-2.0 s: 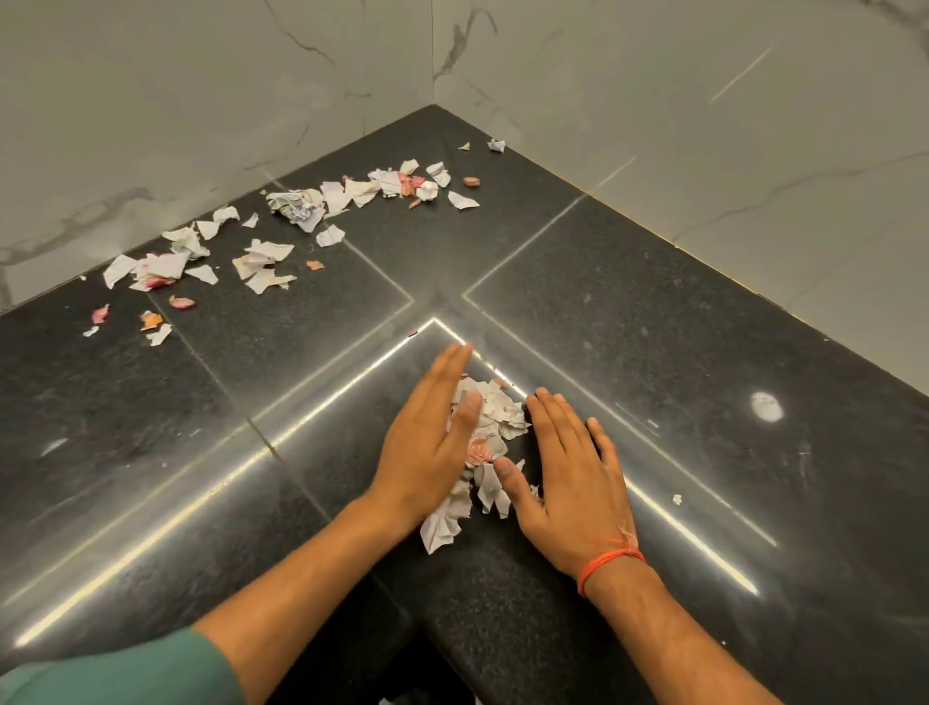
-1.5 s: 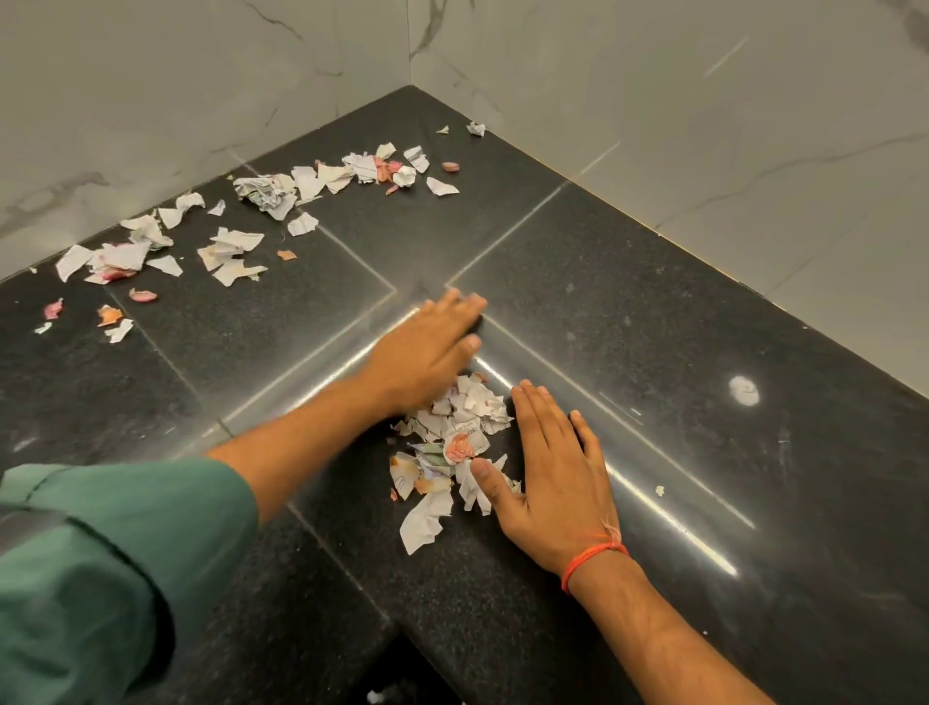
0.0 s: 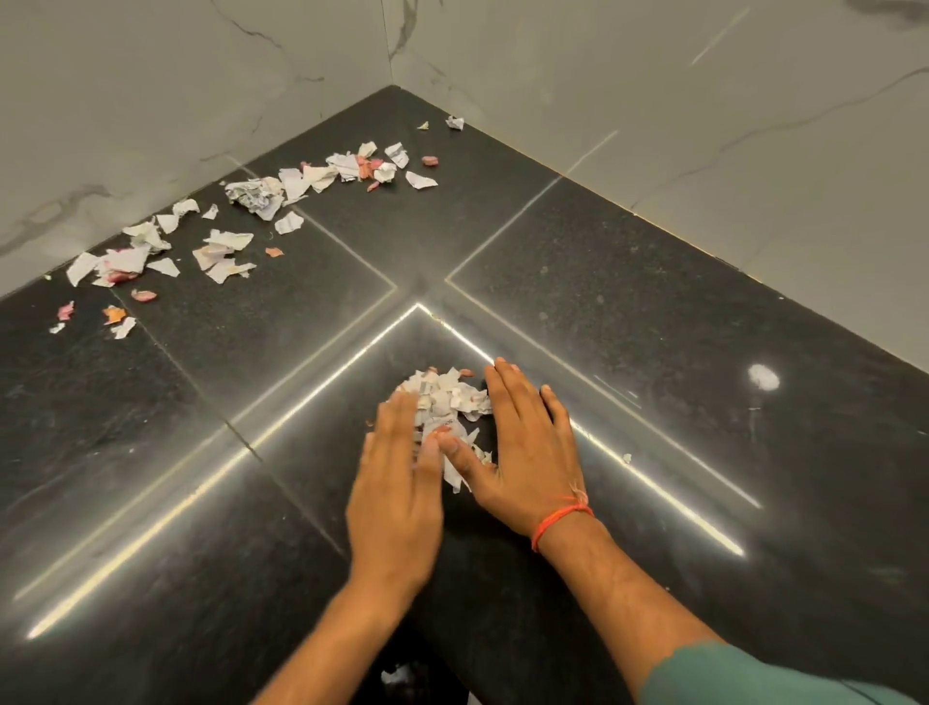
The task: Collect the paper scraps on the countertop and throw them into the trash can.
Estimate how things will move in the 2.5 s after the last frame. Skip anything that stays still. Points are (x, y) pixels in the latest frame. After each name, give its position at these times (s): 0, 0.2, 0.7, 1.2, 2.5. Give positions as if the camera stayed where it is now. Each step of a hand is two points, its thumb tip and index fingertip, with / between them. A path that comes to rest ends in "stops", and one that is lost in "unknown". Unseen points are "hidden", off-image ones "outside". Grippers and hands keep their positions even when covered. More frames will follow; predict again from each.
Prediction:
pile of small paper scraps and peels: (444, 419) (469, 408) (459, 427) (448, 457) (491, 499)
left hand: (428, 439)/(414, 388) (480, 432)/(463, 374) (404, 404)/(374, 359) (401, 406)/(375, 359) (427, 440)/(432, 401)
right hand: (447, 431)/(490, 363) (477, 419)/(503, 356) (525, 391)/(548, 352) (417, 404)/(403, 366) (533, 431)/(513, 396)

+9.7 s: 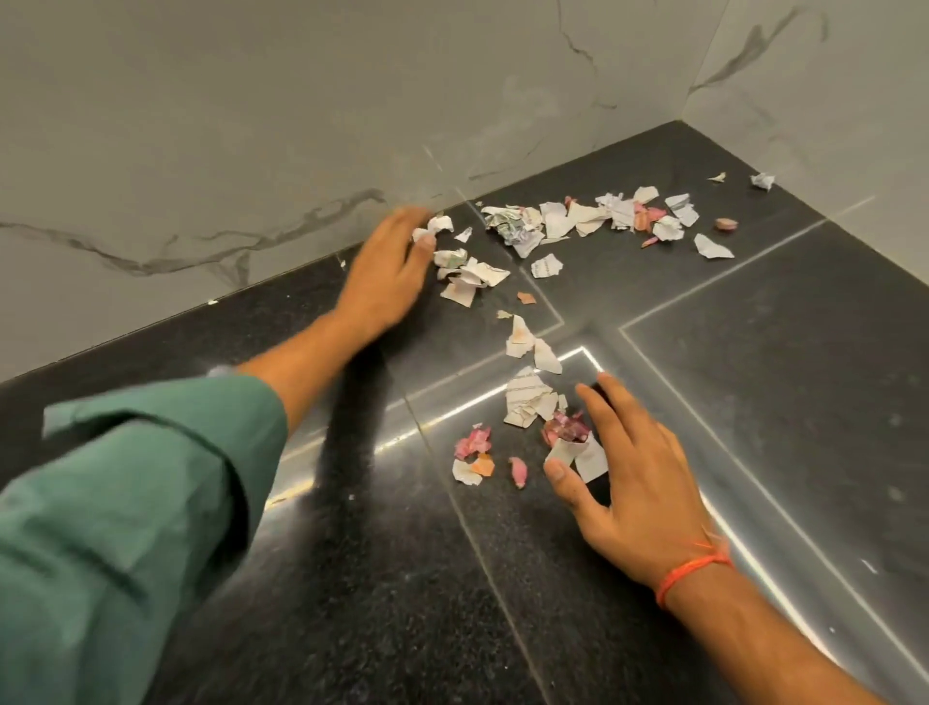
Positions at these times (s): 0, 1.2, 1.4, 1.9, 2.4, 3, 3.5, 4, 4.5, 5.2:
bunch of crumpled paper scraps and pink peels: (515, 363) (537, 429) (538, 433) (545, 417) (553, 464) (556, 465) (547, 467) (543, 477) (542, 470) (577, 478)
left hand: (427, 236)/(429, 222) (490, 213)/(469, 199) (516, 204)/(494, 181) (554, 328)/(565, 301) (524, 307)/(540, 293) (545, 324)/(563, 291) (546, 250)/(538, 226) (578, 372)/(608, 355) (445, 362)/(457, 330) (542, 403)/(544, 364)
right hand: (555, 461)/(580, 386) (550, 461)/(582, 381) (546, 466)/(582, 382) (550, 467)/(589, 373) (550, 464)/(590, 372) (551, 462)/(590, 375) (546, 465)/(590, 369) (546, 461)/(592, 372) (546, 465)/(586, 376) (572, 461)/(601, 374)

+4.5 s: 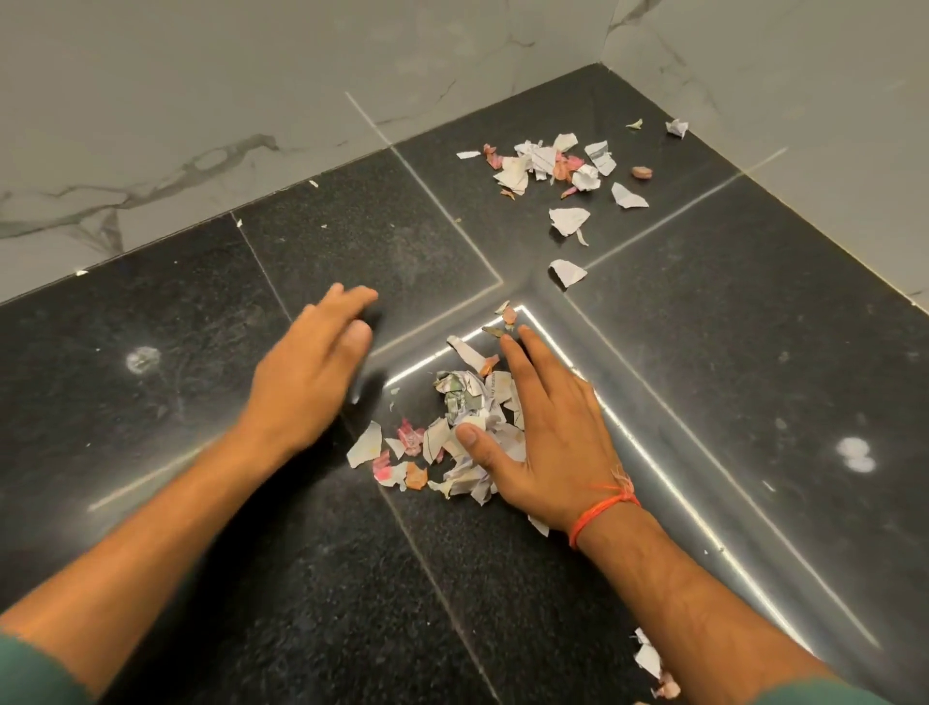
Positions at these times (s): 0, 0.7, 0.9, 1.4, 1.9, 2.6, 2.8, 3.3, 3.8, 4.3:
bunch of crumpled paper scraps and pink peels: (462, 429) (495, 432) (506, 432) (577, 483) (557, 475) (628, 578) (628, 578) outside outside outside
left hand: (357, 324)/(372, 290) (456, 361)/(461, 321) (456, 360)/(456, 322) (590, 396)/(588, 336) (556, 343)/(569, 296) (556, 404)/(573, 376) (573, 421)/(567, 373) (783, 634)/(772, 548) outside/(725, 695) outside/(767, 704)
right hand: (463, 424)/(505, 331) (485, 417)/(517, 328) (586, 386)/(593, 323) (645, 397)/(659, 350) (652, 393)/(657, 349) (688, 384)/(670, 364) (686, 382)/(667, 365) (790, 363)/(679, 383) outside/(803, 608) outside/(879, 621)

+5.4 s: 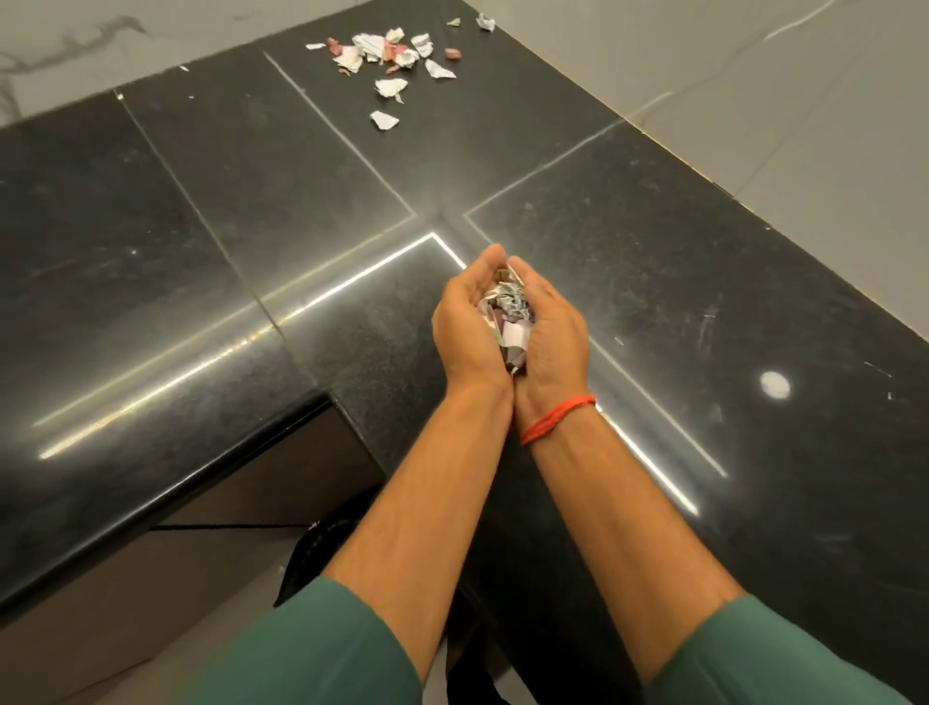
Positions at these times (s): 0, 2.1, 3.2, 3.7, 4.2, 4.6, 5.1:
bunch of crumpled paper scraps and pink peels: (507, 313) hidden hidden (353, 481) hidden hidden hidden

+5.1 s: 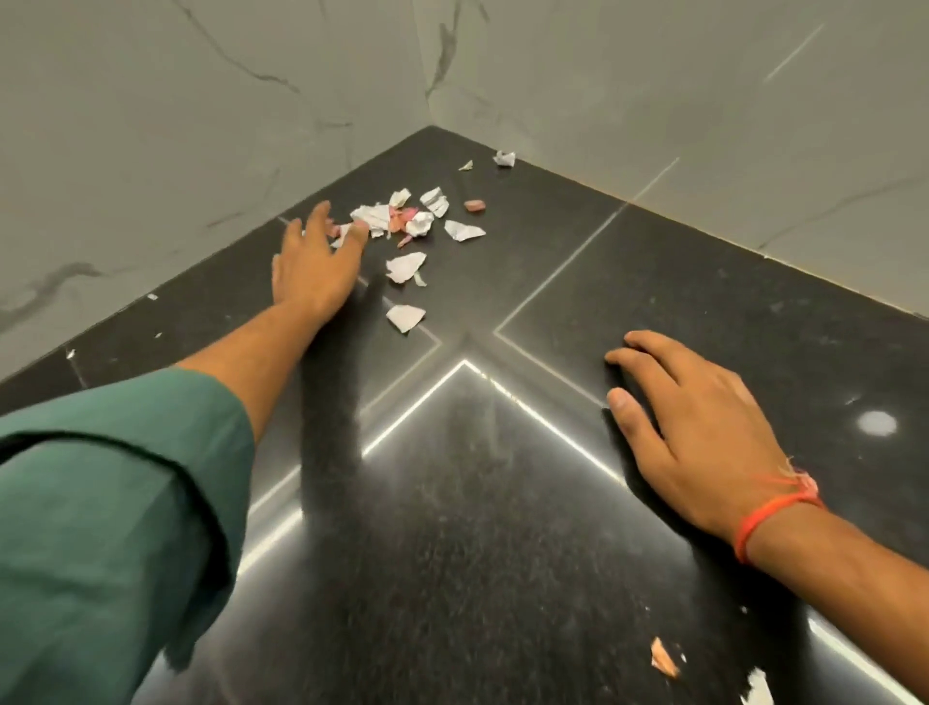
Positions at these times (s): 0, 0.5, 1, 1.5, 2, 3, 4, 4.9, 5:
bunch of flat torn paper scraps and peels: (399, 225) (500, 376) (522, 471) (522, 465) (529, 441) (532, 449) (578, 557) (612, 660) (635, 697)
left hand: (360, 225)/(328, 210) (503, 409)/(533, 344) (427, 190)/(393, 176) (533, 309)/(559, 260) (501, 218)/(495, 193) (547, 364)/(590, 338) (638, 466)/(660, 408) (616, 464)/(589, 388) (652, 502)/(615, 414)
right hand: (622, 393)/(615, 364) (621, 391)/(611, 364) (628, 385)/(609, 361) (625, 387)/(607, 361) (627, 384)/(607, 354) (623, 388)/(604, 356) (657, 363)/(639, 321) (665, 362)/(634, 336) (668, 360)/(635, 336)

